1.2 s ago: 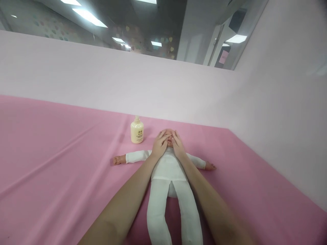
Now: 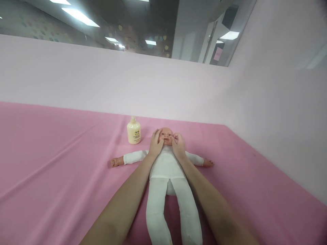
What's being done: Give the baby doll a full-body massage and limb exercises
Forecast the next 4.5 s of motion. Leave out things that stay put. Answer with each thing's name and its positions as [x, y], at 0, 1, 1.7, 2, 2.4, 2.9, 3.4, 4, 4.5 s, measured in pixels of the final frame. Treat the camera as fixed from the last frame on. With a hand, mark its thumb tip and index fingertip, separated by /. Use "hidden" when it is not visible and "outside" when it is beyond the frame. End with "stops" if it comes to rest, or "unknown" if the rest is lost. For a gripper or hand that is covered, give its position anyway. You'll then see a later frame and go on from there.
right hand: [173, 136]/[173, 137] [168, 137]/[172, 130] [168, 137]/[174, 131] [169, 137]/[168, 130] [168, 136]/[174, 132] [169, 136]/[174, 130] [169, 137]/[171, 130] [169, 137]/[172, 130] [169, 137]/[173, 132]

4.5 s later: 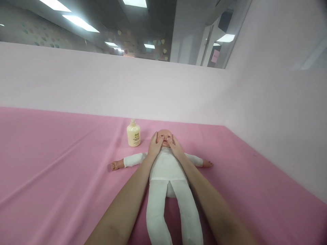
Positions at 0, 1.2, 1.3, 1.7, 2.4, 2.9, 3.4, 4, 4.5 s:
right hand: [168, 139]/[173, 133] [168, 139]/[173, 133] [169, 139]/[173, 132] [168, 138]/[172, 133] [169, 138]/[172, 132] [169, 139]/[174, 133] [168, 139]/[166, 132] [170, 138]/[173, 132] [172, 137]/[173, 132]

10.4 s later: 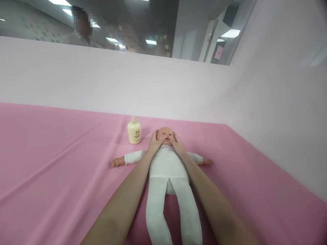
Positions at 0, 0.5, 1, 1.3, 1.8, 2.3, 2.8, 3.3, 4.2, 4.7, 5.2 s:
left hand: [165, 137]/[159, 130] [163, 135]/[159, 130] [156, 133]/[159, 130] [156, 133]/[159, 130] [161, 134]/[159, 130] [166, 138]/[159, 130] [163, 135]/[159, 130] [156, 133]/[158, 131] [166, 142]/[158, 133] [165, 141]/[159, 132] [157, 136]/[158, 132]

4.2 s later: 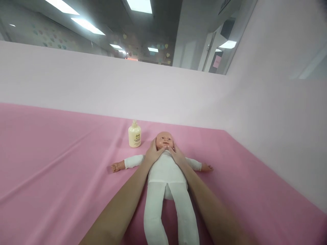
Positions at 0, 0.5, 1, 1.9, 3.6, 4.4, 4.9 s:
left hand: [166, 147]/[158, 137] [165, 145]/[159, 136] [157, 140]/[158, 137] [165, 146]/[158, 135] [163, 148]/[158, 135] [165, 146]/[157, 135] [157, 140]/[157, 136]

